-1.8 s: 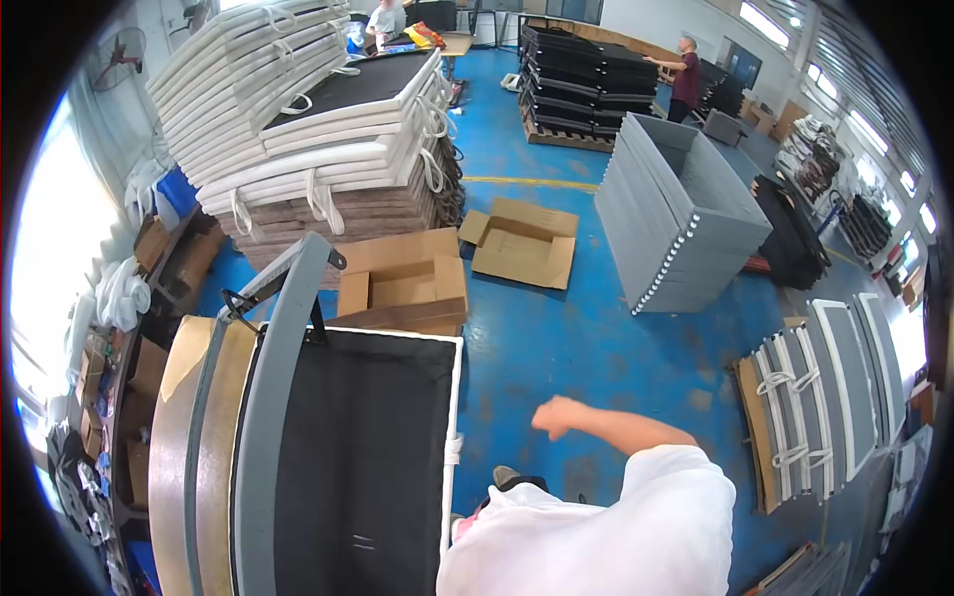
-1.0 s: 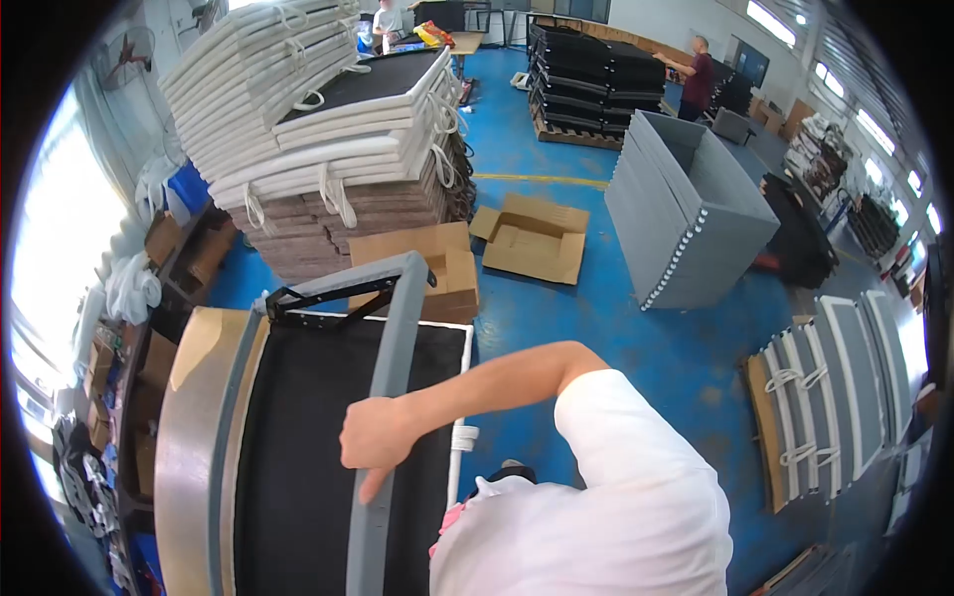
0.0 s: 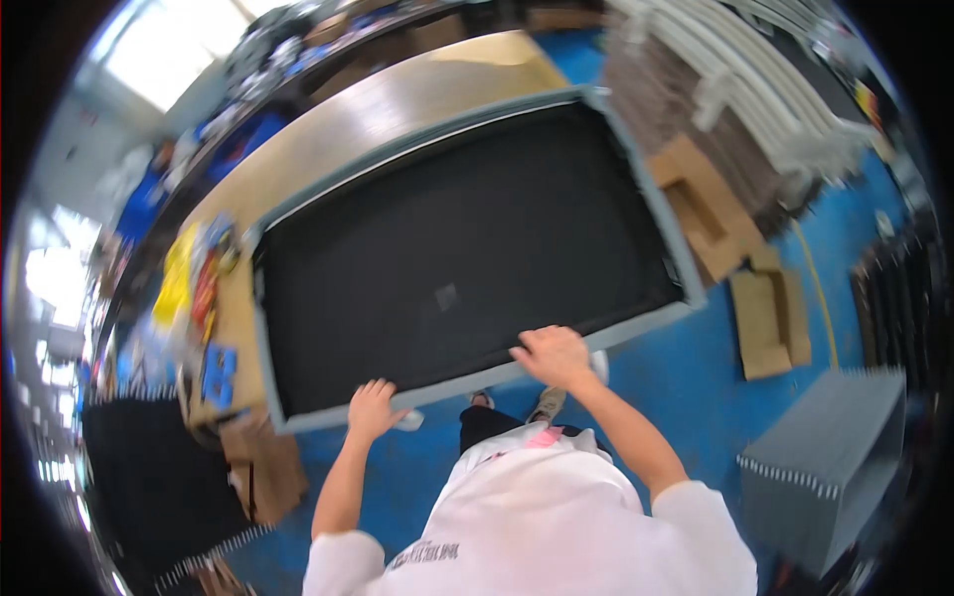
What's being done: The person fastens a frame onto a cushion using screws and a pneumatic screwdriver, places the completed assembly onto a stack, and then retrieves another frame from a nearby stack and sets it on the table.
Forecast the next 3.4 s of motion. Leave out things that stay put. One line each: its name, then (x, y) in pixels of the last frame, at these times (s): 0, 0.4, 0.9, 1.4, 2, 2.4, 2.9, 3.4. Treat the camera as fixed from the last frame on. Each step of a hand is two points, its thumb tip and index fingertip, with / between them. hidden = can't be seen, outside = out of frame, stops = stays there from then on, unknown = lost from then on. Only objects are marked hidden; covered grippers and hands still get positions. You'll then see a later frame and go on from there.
black-backed cushion with hinged gray frame: (462, 256) (405, 278) (368, 290) (384, 343) (402, 357) (425, 322) (403, 373) (420, 380)
left hand: (407, 410)/(392, 393) (329, 397)/(310, 388) (285, 412)/(312, 406) (351, 460)/(373, 450) (386, 492)/(391, 474) (359, 458)/(369, 448) (350, 477)/(355, 470) (359, 482)/(366, 470)
right hand: (518, 351)/(534, 346) (536, 341)/(538, 334) (563, 323)/(573, 306) (478, 442)/(502, 426) (425, 490)/(420, 478) (418, 485)/(403, 477) (411, 481)/(403, 481) (412, 475)/(403, 473)

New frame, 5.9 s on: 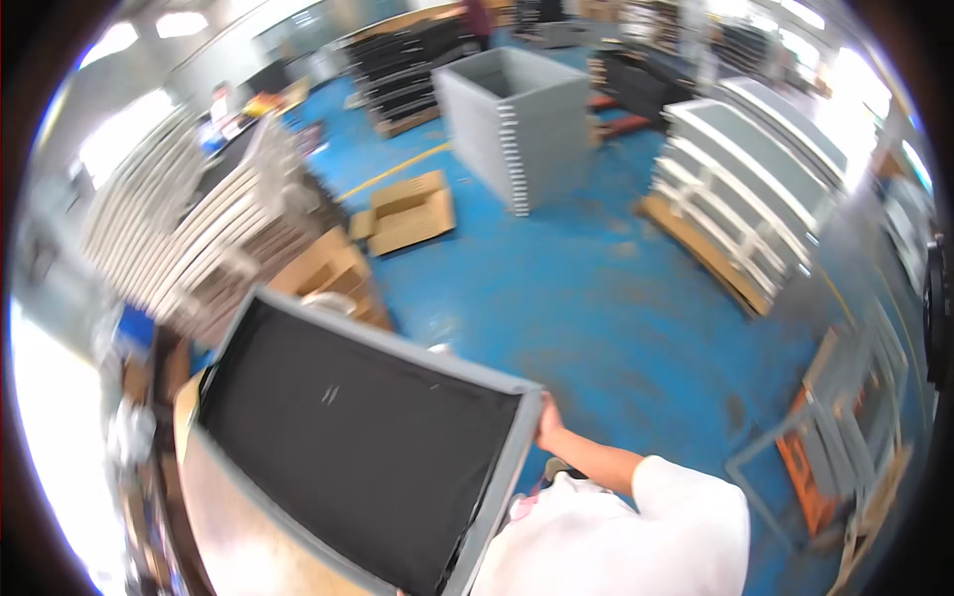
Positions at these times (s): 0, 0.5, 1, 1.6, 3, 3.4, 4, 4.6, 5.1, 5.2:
black-backed cushion with hinged gray frame: (355, 440) (357, 435) (354, 428) (358, 401) (320, 385) (320, 383) (331, 371) (326, 378) (319, 360) (319, 355)
left hand: (408, 592)/(396, 588) (448, 559)/(439, 559) (460, 534)/(452, 539) (379, 525)/(379, 530) (299, 497)/(304, 498) (295, 503)/(308, 496) (292, 476)/(300, 473) (305, 477)/(302, 480) (305, 464)/(312, 459) (305, 462)/(313, 456)
right hand: (546, 391)/(521, 400) (526, 354)/(499, 365) (517, 421)/(494, 436) (522, 344)/(500, 355) (360, 308)/(370, 291) (372, 299)/(382, 288) (397, 276)/(406, 266) (394, 290)/(410, 278) (401, 255)/(416, 244) (405, 250)/(420, 239)

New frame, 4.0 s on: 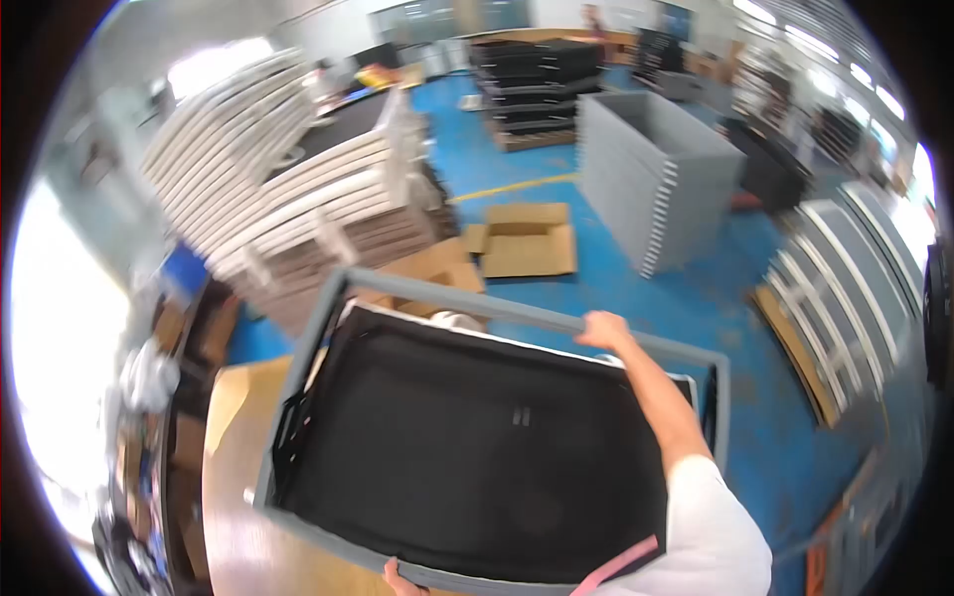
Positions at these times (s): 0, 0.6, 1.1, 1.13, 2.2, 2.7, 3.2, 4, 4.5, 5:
black-backed cushion with hinged gray frame: (480, 440) (454, 435) (461, 419) (462, 413) (759, 378) (830, 328) (855, 280) (883, 271) (867, 256) (874, 279)
left hand: (391, 550)/(397, 544) (403, 550)/(391, 545) (409, 538)/(415, 527) (412, 535)/(418, 525) (594, 380)/(609, 374) (736, 318)/(739, 322) (803, 263)/(805, 273) (839, 265)/(839, 272) (839, 259)/(830, 262) (843, 253)/(840, 258)
right hand: (583, 341)/(590, 330) (557, 348)/(570, 336) (594, 319)/(607, 307) (601, 315)/(613, 304) (852, 364)/(855, 363) (891, 327)/(892, 331) (913, 306)/(916, 312) (913, 276)/(915, 282) (897, 246)/(899, 245) (905, 392)/(902, 402)

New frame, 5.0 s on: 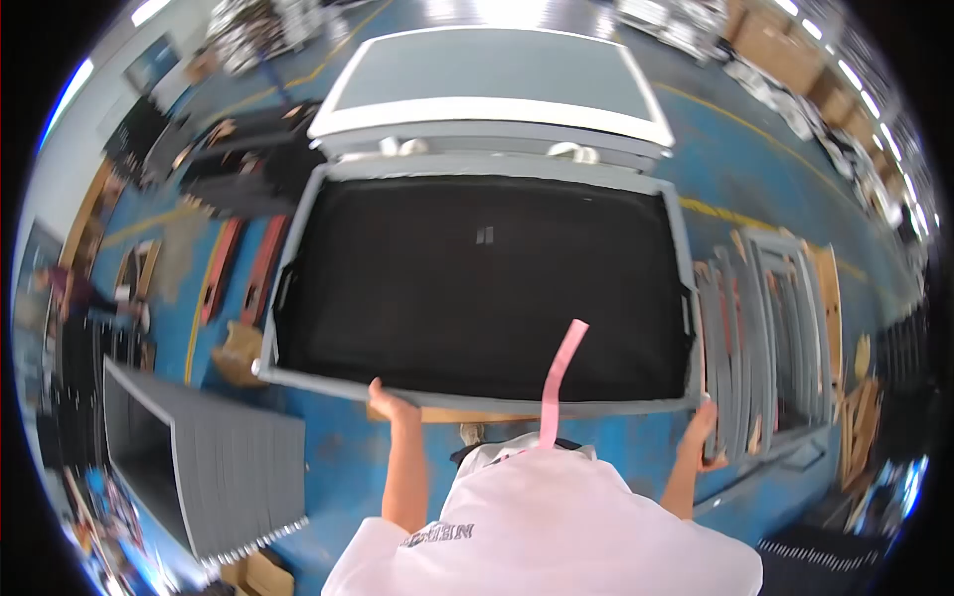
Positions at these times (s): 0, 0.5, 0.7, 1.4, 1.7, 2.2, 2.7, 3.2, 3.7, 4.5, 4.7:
black-backed cushion with hinged gray frame: (483, 283) (528, 282) (533, 283) (474, 296) (443, 273) (412, 269) (402, 268) (435, 263) (474, 286) (498, 271) (494, 262)
left hand: (375, 377)/(384, 372) (376, 372)/(384, 367) (386, 369)/(394, 365) (350, 394)/(361, 395) (274, 378)/(294, 374) (276, 367)/(288, 359) (263, 316)/(261, 319) (264, 321)/(266, 322) (269, 325)/(273, 326) (371, 340)/(367, 344) (372, 341)/(363, 346)
right hand: (709, 398)/(710, 395) (721, 365)/(707, 361) (716, 379)/(699, 368) (673, 364)/(660, 363) (596, 364)/(597, 366) (575, 359)/(575, 357) (555, 351)/(562, 350) (555, 351)/(564, 352) (546, 348)/(552, 357) (626, 352)/(633, 358) (628, 352)/(633, 356)

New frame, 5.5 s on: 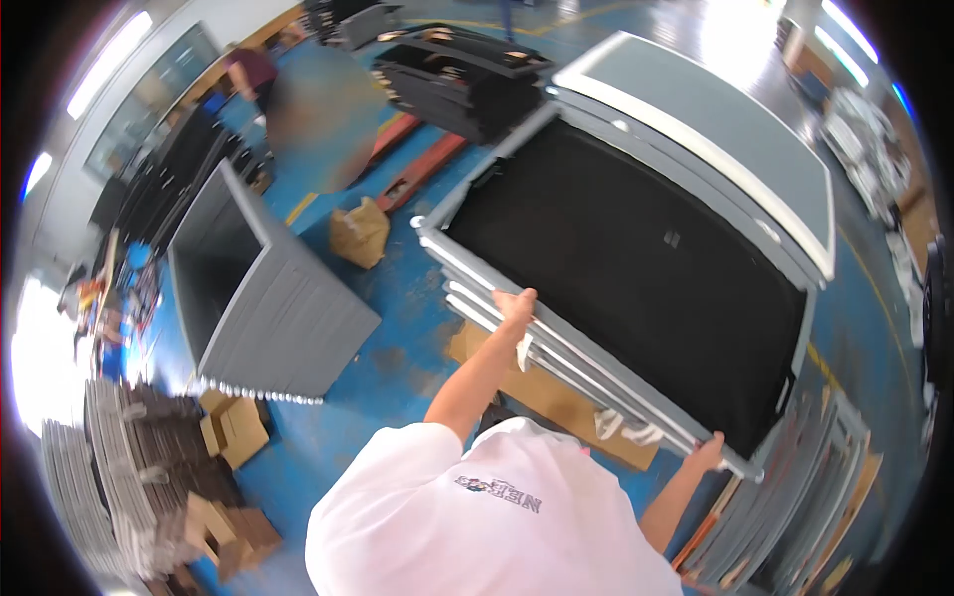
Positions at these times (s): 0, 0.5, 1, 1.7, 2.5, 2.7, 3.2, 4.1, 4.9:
black-backed cushion with hinged gray frame: (626, 276) (615, 235) stops
gray fabric-covered rectangular frame: (218, 256) (218, 256) (218, 256) (218, 256) (218, 256) (218, 256) (215, 261) (230, 258) (236, 265)
left hand: (532, 291)/(505, 290) (500, 399)/(502, 392) (385, 508)/(386, 506) (291, 465)/(292, 462) (203, 400)/(199, 398) (193, 371)/(189, 368) (202, 358)/(194, 359) (203, 351)/(199, 353) (201, 344)/(198, 349)
right hand: (720, 431)/(713, 437) (672, 395)/(673, 396) (547, 392)/(542, 402) (79, 371)/(97, 404) (80, 309)/(89, 320) (77, 331)/(81, 332) (185, 256)/(180, 247) (269, 236)/(273, 227) (277, 234)/(282, 223)

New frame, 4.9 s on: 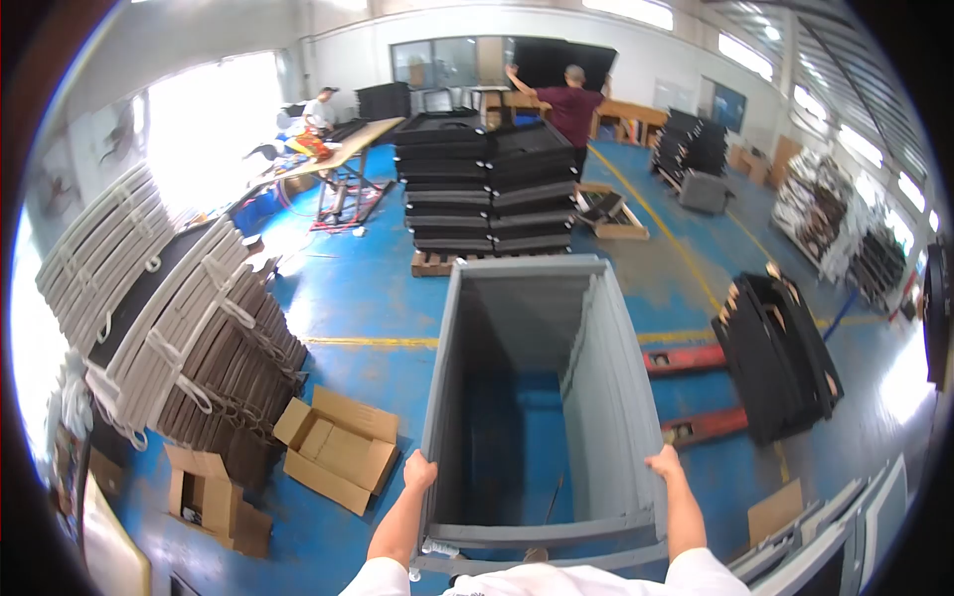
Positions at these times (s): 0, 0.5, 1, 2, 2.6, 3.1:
gray fabric-covered rectangular frame: (540, 399) (538, 404) (473, 363) hidden hidden hidden
left hand: (433, 462)/(419, 455) (424, 467)/(417, 461) (335, 528)/(329, 526) unknown
right hand: (646, 461)/(655, 449) (653, 477)/(654, 461) (654, 500)/(658, 494) outside outside unknown

